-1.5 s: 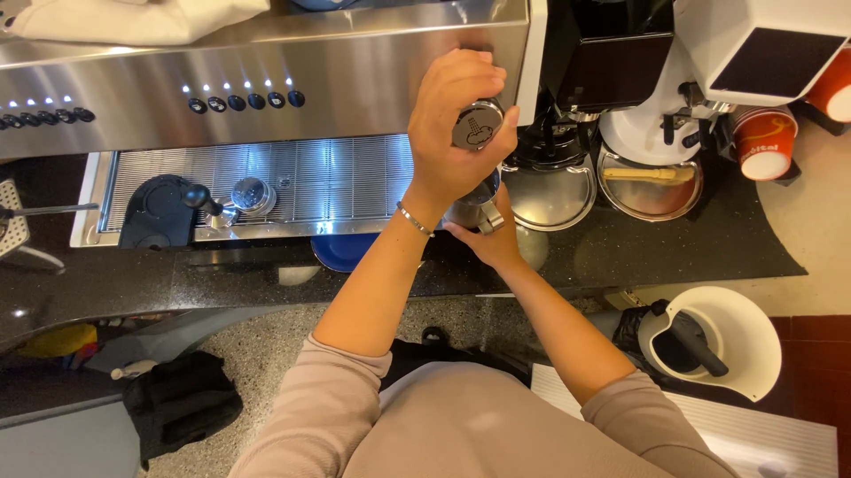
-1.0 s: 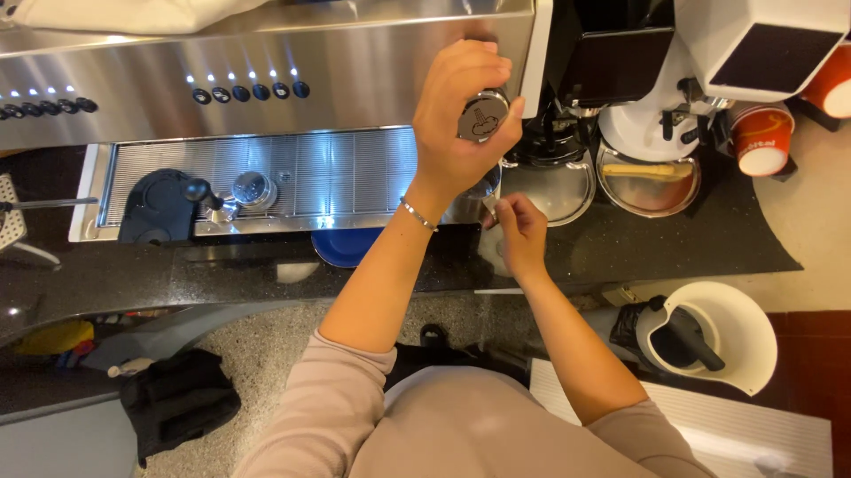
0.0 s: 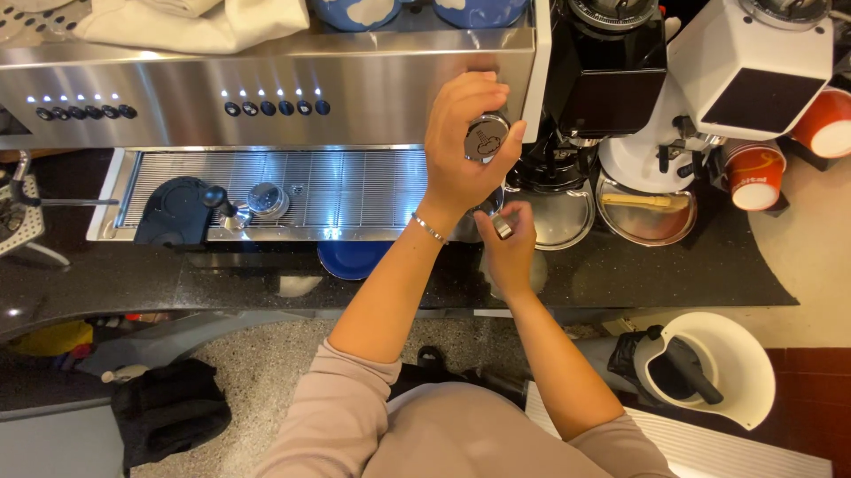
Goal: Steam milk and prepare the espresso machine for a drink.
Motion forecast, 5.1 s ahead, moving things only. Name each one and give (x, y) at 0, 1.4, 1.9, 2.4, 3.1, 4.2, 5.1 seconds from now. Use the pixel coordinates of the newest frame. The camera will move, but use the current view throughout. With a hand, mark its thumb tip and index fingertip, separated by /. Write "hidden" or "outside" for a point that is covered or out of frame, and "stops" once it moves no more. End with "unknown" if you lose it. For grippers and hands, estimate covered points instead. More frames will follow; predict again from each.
left hand: (520, 123)/(496, 99) (478, 143)/(488, 96) (470, 153)/(475, 100) (470, 159)/(471, 100) (499, 237)/(446, 137) (477, 195)/(463, 192) (481, 198)/(469, 199)
right hand: (479, 215)/(498, 219) (457, 226)/(492, 180) (460, 225)/(491, 180) (461, 226)/(493, 181) (477, 222)/(494, 182) (463, 226)/(491, 180) (467, 231)/(501, 177)

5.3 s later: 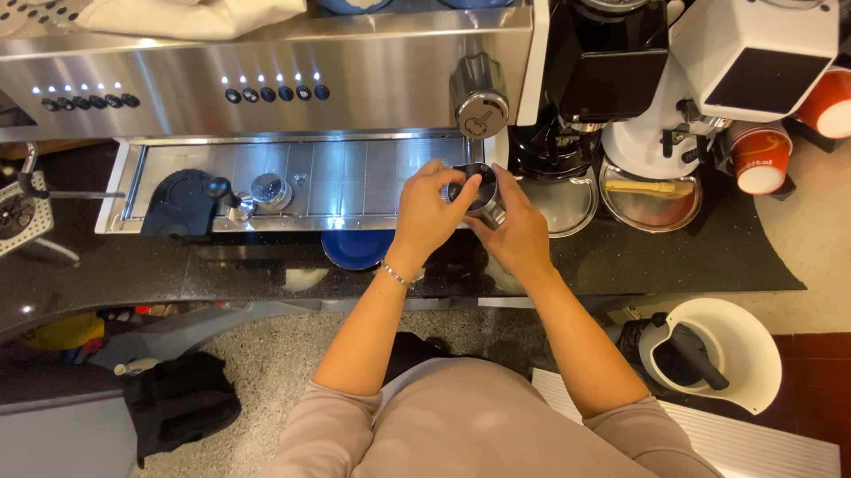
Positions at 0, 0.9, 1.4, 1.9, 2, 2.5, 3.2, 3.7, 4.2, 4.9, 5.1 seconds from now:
stainless steel milk pitcher: (481, 193) (470, 189) (480, 197) (484, 185) (489, 182) (473, 186) (465, 189) (481, 191) (467, 183) (460, 186) (464, 191)
left hand: (478, 182)/(466, 184) (451, 173)/(449, 169) (465, 182)/(461, 177) (461, 178)/(458, 174) (461, 177)/(458, 175) (466, 178)/(459, 171) (473, 186)/(456, 169) (473, 188)/(440, 152) stops
right hand: (463, 220)/(497, 164) (458, 207)/(482, 158) (465, 223)/(482, 172) (467, 210)/(496, 155) (472, 211)/(503, 154) (457, 214)/(475, 162) (455, 219)/(470, 166) (475, 221)/(495, 164) (459, 207)/(483, 157) (456, 208)/(476, 159) (462, 215)/(488, 161)

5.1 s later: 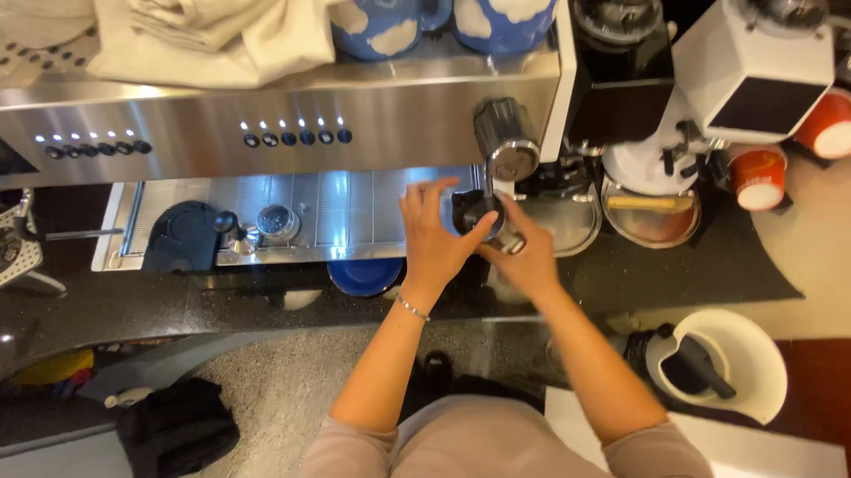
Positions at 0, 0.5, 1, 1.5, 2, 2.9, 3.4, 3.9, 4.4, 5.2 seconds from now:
stainless steel milk pitcher: (479, 218) (481, 208) (491, 224) (504, 209) (496, 226) (501, 239) (494, 225) (493, 227) (481, 227) (496, 223)
left hand: (494, 216)/(455, 180) (466, 211)/(443, 186) (495, 235)/(465, 159) (537, 224)/(488, 91) (472, 181)/(488, 124) (555, 187)/(547, 140) (445, 228)/(450, 196) (454, 222)/(467, 200) (452, 229)/(462, 202) (538, 270)/(481, 160)
right hand: (478, 242)/(502, 188) (471, 239)/(500, 186) (485, 261)/(505, 200) (490, 240)/(503, 189) (485, 254)/(508, 197) (482, 257)/(509, 202) (485, 253)/(512, 196) (483, 255)/(511, 199) (475, 256)/(496, 197) (489, 248)/(505, 197)

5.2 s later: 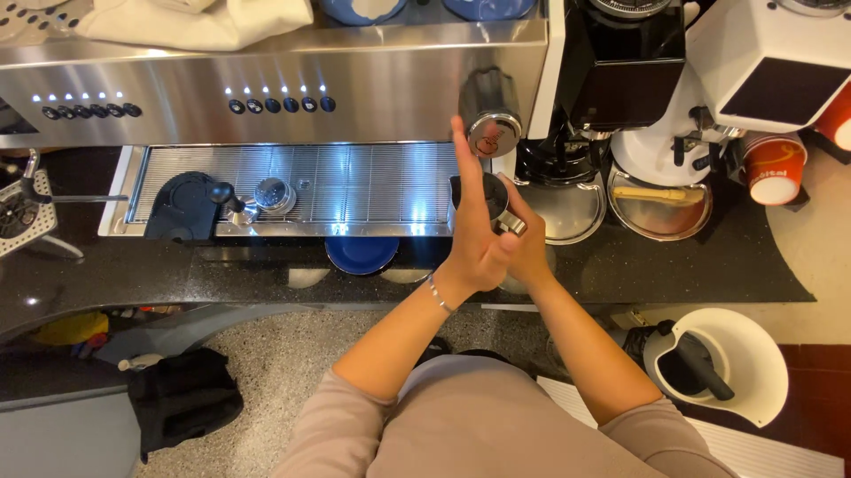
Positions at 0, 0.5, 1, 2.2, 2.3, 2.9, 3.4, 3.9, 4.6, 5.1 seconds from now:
stainless steel milk pitcher: (489, 202) (481, 211) (494, 220) (533, 227) (533, 213) (532, 202) (511, 223) (512, 225) (476, 277) (386, 230)
left hand: (508, 236)/(461, 125) (454, 112)/(505, 67) (481, 203)/(474, 196) (470, 195)/(463, 181) (456, 188)/(456, 178) (449, 209)/(446, 208) (444, 232)/(441, 230) (448, 227)/(447, 208) (478, 326)/(452, 255) (400, 263)/(390, 239)
right hand: (481, 226)/(500, 175) (471, 236)/(496, 179) (478, 246)/(504, 193) (530, 245)/(547, 187) (534, 224)/(547, 166) (525, 205)/(534, 154) (502, 227)/(517, 179) (503, 235)/(519, 185) (478, 298)/(501, 241) (383, 260)/(411, 204)

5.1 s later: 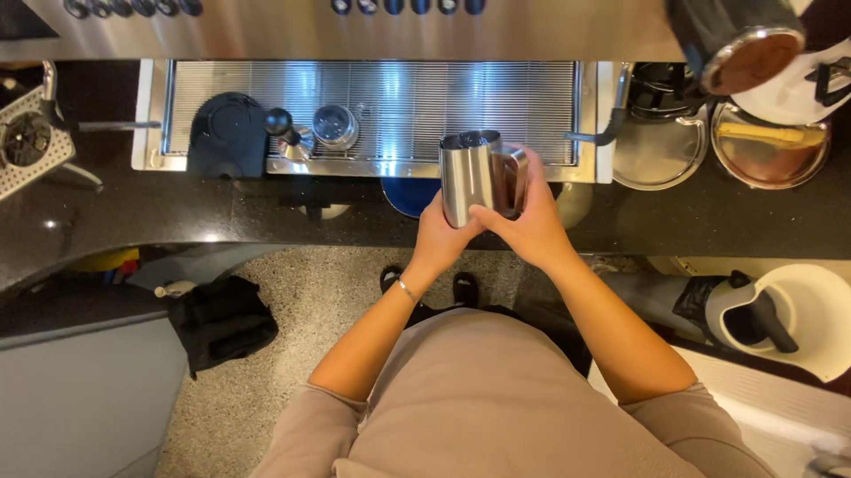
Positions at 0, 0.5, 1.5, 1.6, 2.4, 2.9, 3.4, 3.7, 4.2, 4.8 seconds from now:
stainless steel milk pitcher: (475, 177) (445, 149) (398, 109) (399, 121) (336, 253) (51, 295) outside outside outside hidden
left hand: (489, 215)/(471, 185) (454, 192)/(462, 190) (387, 134)/(454, 175) (395, 145)/(455, 183) (357, 286)/(316, 217) (81, 324)/(14, 293) outside outside outside outside
right hand: (475, 213)/(509, 146) (448, 175)/(478, 123) (376, 130)/(426, 119) (383, 154)/(433, 126) (335, 288)/(367, 221) (105, 323)/(128, 255) outside outside outside outside

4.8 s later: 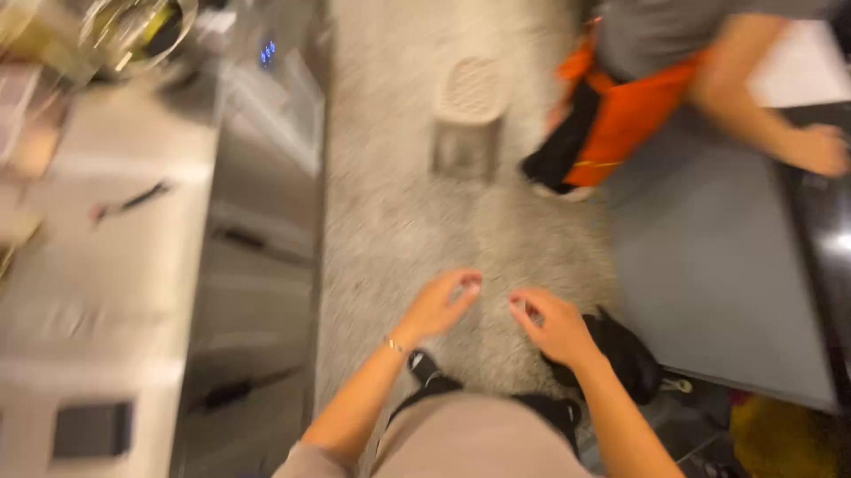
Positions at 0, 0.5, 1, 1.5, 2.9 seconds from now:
left hand: (479, 299)/(481, 283) (325, 183)/(328, 179) (307, 3)/(307, 3) outside outside
right hand: (514, 315)/(514, 303) (382, 186)/(378, 181) outside outside outside

